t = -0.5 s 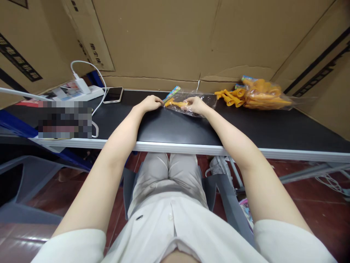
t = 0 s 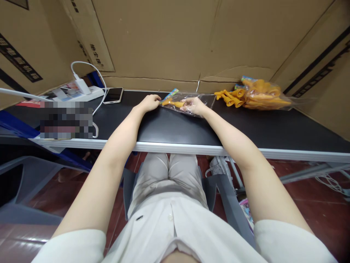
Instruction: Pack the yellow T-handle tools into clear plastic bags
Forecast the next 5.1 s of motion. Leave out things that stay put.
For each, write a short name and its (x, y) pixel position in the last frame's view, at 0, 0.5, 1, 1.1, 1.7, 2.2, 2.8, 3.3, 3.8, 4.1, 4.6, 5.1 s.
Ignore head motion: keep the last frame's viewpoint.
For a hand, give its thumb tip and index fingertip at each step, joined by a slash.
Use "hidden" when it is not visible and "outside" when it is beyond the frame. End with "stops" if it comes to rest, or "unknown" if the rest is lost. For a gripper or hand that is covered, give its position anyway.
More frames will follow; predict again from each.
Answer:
clear plastic bag with colorful header: (187, 103) (187, 103) (184, 103) (183, 103) (172, 99) (167, 98) (179, 104) (180, 104) (181, 106) (183, 106) (183, 106) (178, 103)
yellow T-handle tool: (174, 104) (172, 106) (173, 108) (172, 107) (163, 103) (160, 102) (167, 108) (169, 108) (169, 111) (170, 111) (171, 109) (167, 109)
yellow T-handle tool: hidden hidden hidden hidden (226, 95) (211, 103) (185, 103) (187, 109) (184, 106) (180, 104) (176, 101) (171, 99)
left hand: (157, 104)/(162, 100) (161, 105)/(166, 100) (163, 105)/(167, 101) (163, 104)/(166, 101) (152, 100)/(153, 95) (151, 105)/(152, 103) (160, 107)/(163, 103) (161, 107)/(164, 106) stops
right hand: (179, 110)/(179, 106) (177, 112)/(176, 108) (186, 107)/(185, 104) (196, 99)/(193, 99) (222, 102)/(228, 96) (213, 108)/(213, 105) (191, 106)/(190, 105) (186, 98)/(195, 105) (186, 112)/(191, 111) (181, 108)/(184, 104) (183, 108)/(182, 102) (188, 103)/(186, 101)

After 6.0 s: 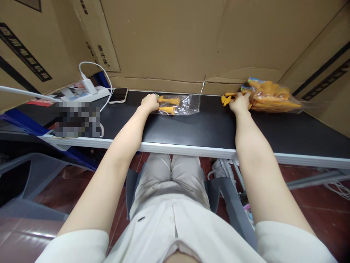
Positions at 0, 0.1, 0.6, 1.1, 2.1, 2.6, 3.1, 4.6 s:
clear plastic bag with colorful header: (178, 104) (178, 105) (179, 107) (178, 107) (173, 104) (171, 107) (173, 107) (177, 107)
yellow T-handle tool: (244, 101) (244, 100) (235, 82) (211, 114) (204, 102) (194, 106) (188, 103) (180, 102)
left hand: (156, 105)/(159, 105) (157, 105)/(160, 105) (158, 106)/(161, 105) (158, 106)/(162, 105) (155, 106)/(156, 103) (169, 100)/(170, 100) (171, 101)/(173, 105) (168, 99)/(167, 99)
right hand: (232, 100)/(234, 95) (234, 100)/(234, 95) (233, 85)/(238, 74) (202, 100)/(207, 89) (206, 106)/(204, 106) (194, 108)/(193, 107) (191, 107)/(195, 105) (190, 105)/(194, 99)

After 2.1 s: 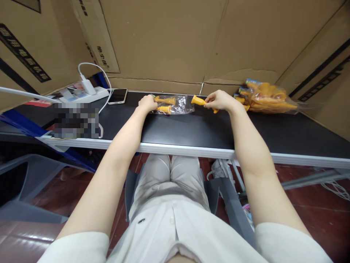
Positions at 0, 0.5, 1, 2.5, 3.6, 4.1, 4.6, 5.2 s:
yellow T-handle tool: (166, 101) (172, 103) (174, 105) (174, 106) (172, 107) (171, 107) (171, 107) hidden
yellow T-handle tool: (203, 103) (193, 107) (187, 103) (179, 102) (179, 102) (177, 102) (177, 103) (176, 106)
left hand: (155, 106)/(156, 104) (168, 101)/(169, 101) (170, 102)/(172, 106) (167, 100)/(166, 100) (168, 99)/(166, 98) (165, 95)/(164, 95) (168, 97)/(168, 96) (173, 103)/(168, 94)
right hand: (205, 107)/(203, 107) (193, 109)/(192, 108) (190, 107)/(194, 106) (189, 106)/(193, 100) (188, 106)/(191, 101) (190, 110)/(189, 103) (186, 110)/(181, 108) (176, 110)/(172, 107)

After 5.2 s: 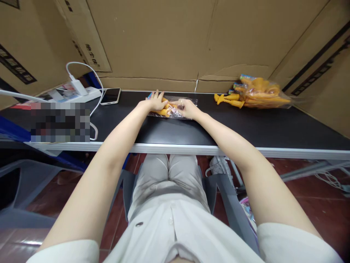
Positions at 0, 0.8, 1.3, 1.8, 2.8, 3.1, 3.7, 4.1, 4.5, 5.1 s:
clear plastic bag with colorful header: (172, 107) (167, 106) (167, 106) (167, 106) (162, 103) (162, 103) (161, 103) (164, 102) (170, 104) (178, 104)
yellow T-handle tool: (232, 102) (232, 102) (232, 102) (232, 102) (223, 109) (200, 104) (182, 103) (173, 101) (173, 102) hidden
right hand: (170, 109)/(167, 106) (178, 110)/(170, 102) (177, 108)/(169, 103) (178, 109)/(171, 107) (217, 100)/(219, 104) (204, 110)/(201, 106) (187, 105)/(184, 103) (178, 104)/(174, 103) (180, 106)/(177, 104) (202, 98)/(198, 96)

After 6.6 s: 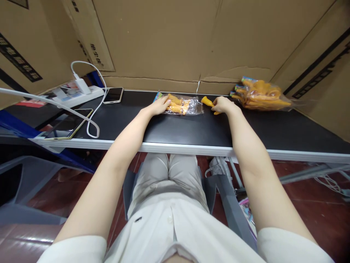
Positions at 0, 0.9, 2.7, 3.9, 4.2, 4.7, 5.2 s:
yellow T-handle tool: (211, 104) (199, 103) (186, 107) hidden hidden hidden hidden
right hand: (212, 111)/(210, 107) (195, 109)/(199, 105) (188, 105)/(189, 104) (183, 101)/(191, 103) (189, 104)/(193, 104) (196, 105)/(199, 106) (201, 99)/(205, 101)

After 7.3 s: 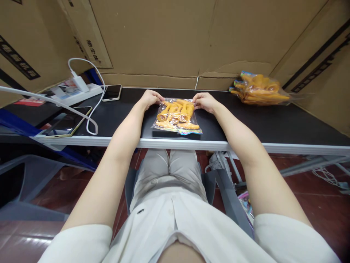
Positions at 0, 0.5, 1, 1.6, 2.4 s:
right hand: (194, 105)/(193, 102) (191, 101)/(193, 104) (183, 107)/(189, 104) (175, 108)/(178, 107) unknown

